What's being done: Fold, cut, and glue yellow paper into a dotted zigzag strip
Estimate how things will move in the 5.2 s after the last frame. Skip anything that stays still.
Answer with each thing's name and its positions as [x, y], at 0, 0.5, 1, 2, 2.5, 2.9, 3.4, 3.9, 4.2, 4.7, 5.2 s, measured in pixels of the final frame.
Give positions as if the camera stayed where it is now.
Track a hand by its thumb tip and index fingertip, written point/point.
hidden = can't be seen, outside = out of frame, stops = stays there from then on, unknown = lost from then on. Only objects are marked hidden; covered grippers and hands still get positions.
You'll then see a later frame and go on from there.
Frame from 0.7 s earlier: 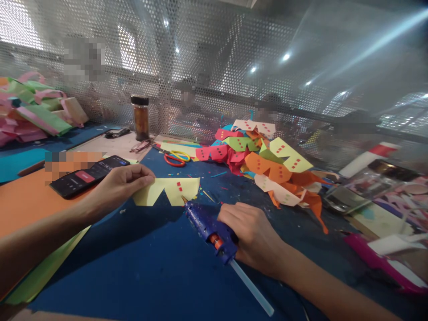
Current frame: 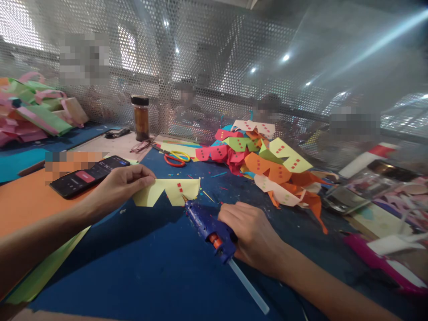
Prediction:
yellow zigzag paper strip with red dots: [167, 191] [167, 191] [165, 189] [153, 165] [154, 170] [160, 166] [153, 172] [157, 176] [158, 177] [158, 179] [160, 181]
blue hot glue gun: [210, 231] [209, 231] [222, 222] [225, 197] [226, 203] [229, 205] [224, 215] [221, 217] [219, 218] [219, 216] [229, 208]
tiny red paper square: hidden hidden hidden hidden hidden hidden hidden hidden hidden [188, 207] [188, 196]
left hand: [158, 178]/[153, 184] [157, 178]/[154, 184] [157, 177]/[154, 183] [145, 161]/[140, 165] [145, 162]/[143, 169] [152, 159]/[147, 166] [141, 162]/[140, 167] [149, 168]/[144, 173] [149, 169]/[144, 173] [151, 171]/[145, 175] [149, 172]/[148, 177]
right hand: [217, 228]/[224, 235] [217, 228]/[224, 235] [221, 226]/[226, 231] [218, 208]/[224, 219] [222, 215]/[228, 224] [222, 214]/[227, 223] [219, 224]/[227, 227] [219, 229]/[231, 235] [217, 230]/[233, 237] [217, 227]/[230, 234] [220, 221]/[223, 224]

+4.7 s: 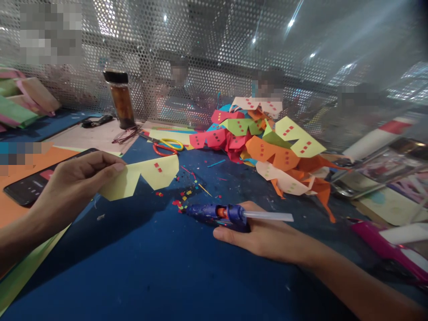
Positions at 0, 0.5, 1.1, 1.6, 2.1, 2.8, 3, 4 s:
yellow zigzag paper strip with red dots: [140, 176] [144, 178] [152, 186] stops
blue hot glue gun: [217, 215] [229, 205] [221, 214] [217, 215] stops
tiny red paper square: [180, 207] [179, 193] [175, 186] stops
left hand: [128, 167]/[124, 172] [127, 169]/[129, 174] [134, 177]/[136, 184] [134, 177]/[136, 184] [135, 179]/[135, 183] [137, 178]/[134, 183] [135, 177]/[136, 183] [134, 176]/[134, 184]
right hand: [214, 230]/[230, 235] [218, 223]/[221, 222] [209, 224]/[229, 235] [208, 225]/[227, 237] [206, 227]/[226, 236] [208, 228]/[227, 237] [211, 233]/[224, 238] [208, 226]/[226, 236]

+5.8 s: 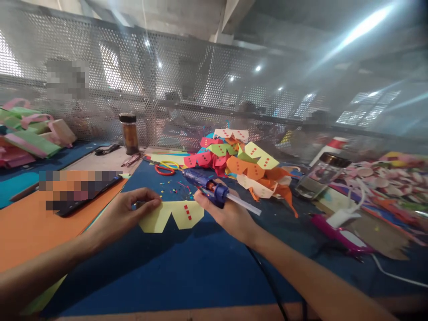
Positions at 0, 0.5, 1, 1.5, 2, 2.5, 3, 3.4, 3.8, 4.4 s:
yellow zigzag paper strip with red dots: [171, 213] [175, 215] [181, 213] [175, 208] [174, 201] stops
blue hot glue gun: [207, 186] [205, 192] [207, 190] [216, 186] [197, 215] [188, 224] stops
tiny red paper square: [189, 218] [194, 219] [198, 217] [193, 212] [193, 207] stops
left hand: [162, 199]/[159, 207] [160, 201]/[158, 208] [157, 203]/[157, 207] [155, 199]/[150, 204] [154, 196]/[150, 202] [154, 195]/[152, 201] stops
right hand: [198, 196]/[201, 194] [200, 199]/[204, 200] [203, 197]/[208, 198] [207, 193]/[210, 189] [189, 222]/[199, 226] [185, 236]/[195, 237] stops

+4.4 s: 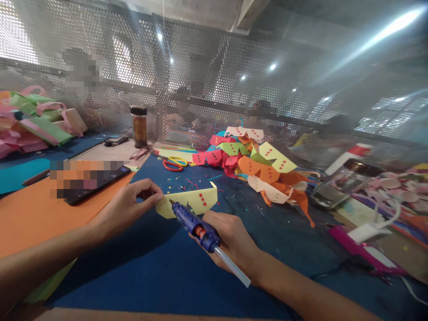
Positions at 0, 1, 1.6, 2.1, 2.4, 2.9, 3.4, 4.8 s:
yellow zigzag paper strip with red dots: [187, 201] [186, 200] [186, 198] [169, 171] [160, 162] stops
blue hot glue gun: [196, 226] [196, 226] [202, 221] [225, 195] [221, 191] [212, 200] [209, 201] [223, 188]
tiny red paper square: [205, 204] [204, 202] [204, 200] [186, 168] [176, 159] [177, 161] stops
left hand: [165, 194]/[161, 200] [165, 193]/[161, 200] [163, 191]/[160, 198] [148, 173]/[146, 180] [141, 167]/[140, 172] [143, 169]/[141, 173] stops
right hand: [195, 236]/[204, 239] [196, 235]/[205, 240] [197, 231]/[210, 237] [210, 209]/[213, 214] [211, 202]/[216, 213] [207, 213]/[206, 209] [205, 213]/[203, 208] [215, 196]/[218, 204]

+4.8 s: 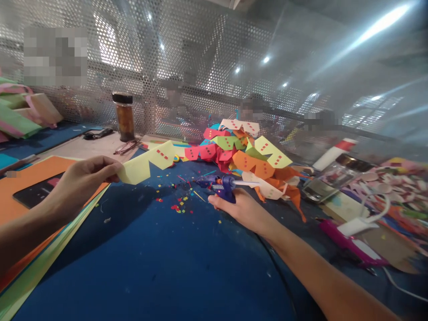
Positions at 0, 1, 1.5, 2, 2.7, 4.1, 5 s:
yellow zigzag paper strip with red dots: [147, 160] hidden hidden [159, 175] [168, 184] [170, 189] [170, 189]
blue hot glue gun: [217, 185] [224, 213] [222, 213] [226, 205] [185, 211] [180, 219] [182, 218]
tiny red paper square: [167, 158] hidden hidden [178, 173] [187, 185] [190, 189] [190, 190]
tiny red paper square: hidden hidden [193, 210] [186, 198] [152, 189] [153, 192] [156, 191]
right hand: [209, 195]/[212, 203] [220, 227]/[227, 230] [219, 225]/[227, 231] [216, 221]/[215, 219] [175, 222]/[186, 231] [173, 230]/[189, 236] [173, 228]/[189, 236]

